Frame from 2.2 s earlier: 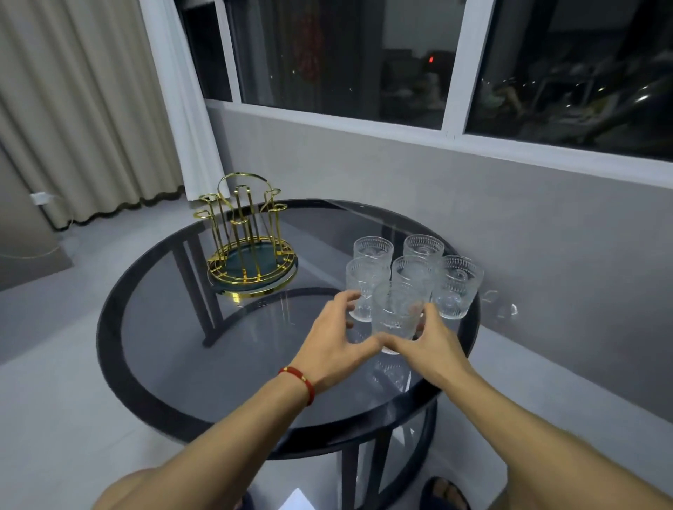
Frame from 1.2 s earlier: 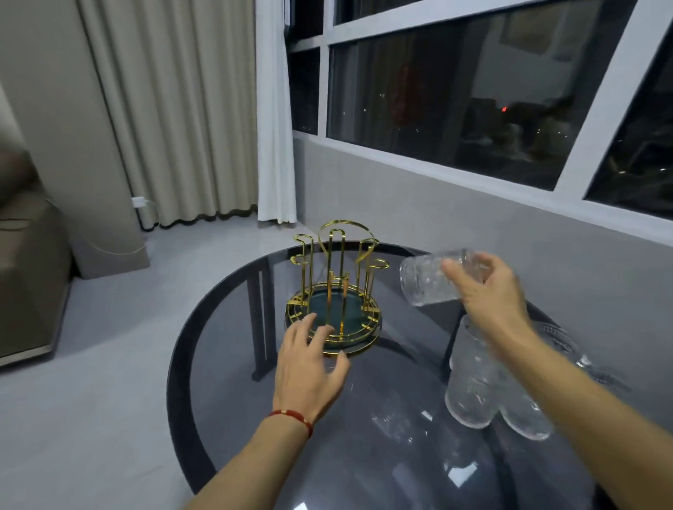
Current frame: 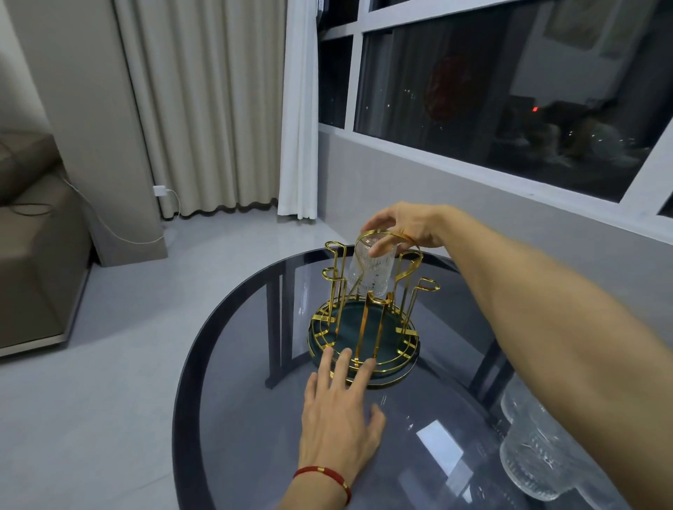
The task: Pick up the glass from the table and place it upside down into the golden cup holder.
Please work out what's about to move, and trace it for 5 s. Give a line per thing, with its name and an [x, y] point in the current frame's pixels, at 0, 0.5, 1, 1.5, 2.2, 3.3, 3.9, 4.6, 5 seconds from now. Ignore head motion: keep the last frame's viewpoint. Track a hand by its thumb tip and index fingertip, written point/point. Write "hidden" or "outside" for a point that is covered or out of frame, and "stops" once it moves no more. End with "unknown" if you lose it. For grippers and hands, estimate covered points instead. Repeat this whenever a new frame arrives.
clear textured glass: [542, 452] [542, 452] [549, 443] [486, 400] [512, 259] [334, 244] [329, 269] stops
clear textured glass: [602, 486] [602, 486] [602, 486] [602, 486] [602, 486] [602, 486] [602, 486] [602, 486] [647, 479]
left hand: [377, 400]/[373, 353] [377, 401]/[369, 352] [602, 495]/[525, 380] [522, 412]/[457, 364] [385, 405]/[366, 364] [379, 404]/[367, 360] [377, 405]/[367, 362] [449, 453]/[456, 403] outside/[624, 404]
right hand: [367, 255]/[360, 235] [436, 224]/[423, 223] [639, 431]/[625, 417] [534, 433]/[528, 394] [541, 238]/[554, 237] [320, 223]/[331, 200] [322, 260]/[319, 224] [603, 415]/[573, 386] outside

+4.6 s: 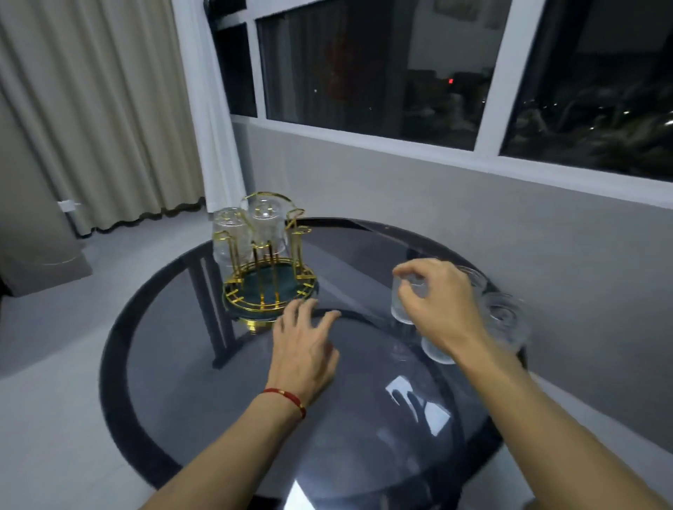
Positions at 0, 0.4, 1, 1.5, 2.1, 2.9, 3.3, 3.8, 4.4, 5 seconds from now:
clear textured glass: [441, 343] [466, 329] [402, 333] [347, 316] [324, 199] [298, 231] stops
clear textured glass: [504, 322] [504, 322] [504, 322] [504, 322] [504, 322] [504, 322] [504, 322] [504, 322] [505, 334] [359, 310]
left hand: [331, 349]/[336, 313] [470, 340]/[437, 283] [409, 308]/[369, 287] [294, 306]/[290, 298] [302, 334]/[290, 298] [301, 334]/[291, 296] [299, 333]/[290, 297] [365, 347]/[361, 306] [437, 360]/[423, 318] [348, 296]/[326, 284]
right hand: [410, 287]/[397, 275] [467, 317]/[470, 301] [421, 325]/[418, 324] [354, 311]/[361, 310] [317, 182]/[341, 166] [299, 232]/[293, 209] [330, 224]/[311, 205] [469, 307]/[483, 273] [480, 344]/[510, 312] [363, 309]/[366, 296]

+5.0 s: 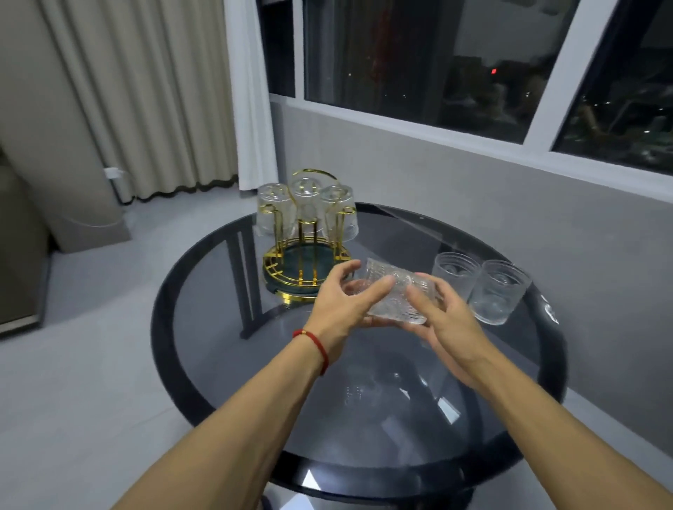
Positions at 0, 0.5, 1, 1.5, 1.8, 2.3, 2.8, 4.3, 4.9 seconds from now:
clear textured glass: [399, 292] [337, 204] [277, 198] [275, 233] stops
clear textured glass: [498, 292] [498, 292] [498, 292] [498, 292] [498, 292] [498, 292] [498, 292] [387, 218] [335, 231]
left hand: [391, 276]/[366, 264] [331, 313]/[312, 276] [328, 315]/[312, 275] [325, 316]/[312, 277] [324, 317]/[314, 280] [357, 312]/[351, 277] [451, 309]/[431, 274] [331, 300]/[322, 282] [321, 305]/[319, 286]
right hand: [405, 291]/[405, 279] [335, 201]/[359, 162] [264, 181]/[286, 150] [262, 218]/[273, 197] [261, 219]/[276, 199] [379, 258]/[374, 243] [504, 311]/[551, 302] [387, 200]/[419, 190] [321, 220]/[345, 193]

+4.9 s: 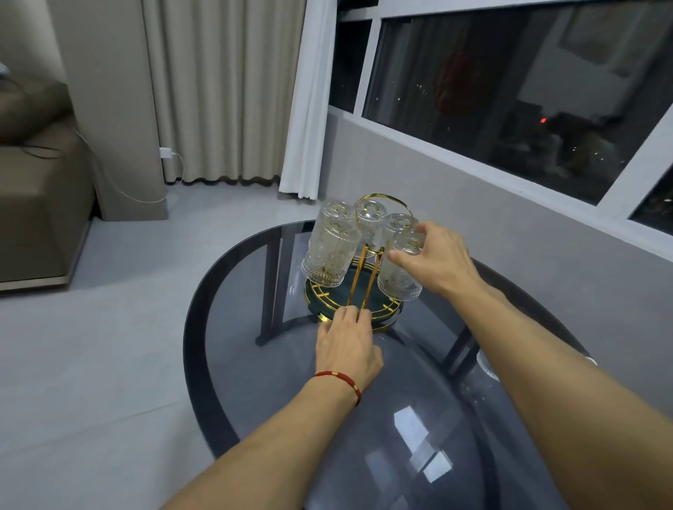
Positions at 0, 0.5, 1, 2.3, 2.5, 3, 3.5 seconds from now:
clear textured glass: [402, 266] [407, 269] [413, 278] stops
clear textured glass: [489, 362] [489, 362] [489, 362] [450, 343] [439, 320] [395, 247] [369, 266]
left hand: [368, 341]/[367, 319] [376, 345]/[375, 324] [471, 373]/[465, 330] [427, 318]/[404, 302] [362, 334]/[353, 306] [352, 346]/[351, 306] [349, 348]/[351, 306]
right hand: [387, 250]/[415, 225] [395, 267]/[424, 227] [516, 368]/[593, 348] [473, 353]/[471, 327] [444, 327]/[458, 284] [388, 239]/[415, 207] [355, 243]/[367, 223]

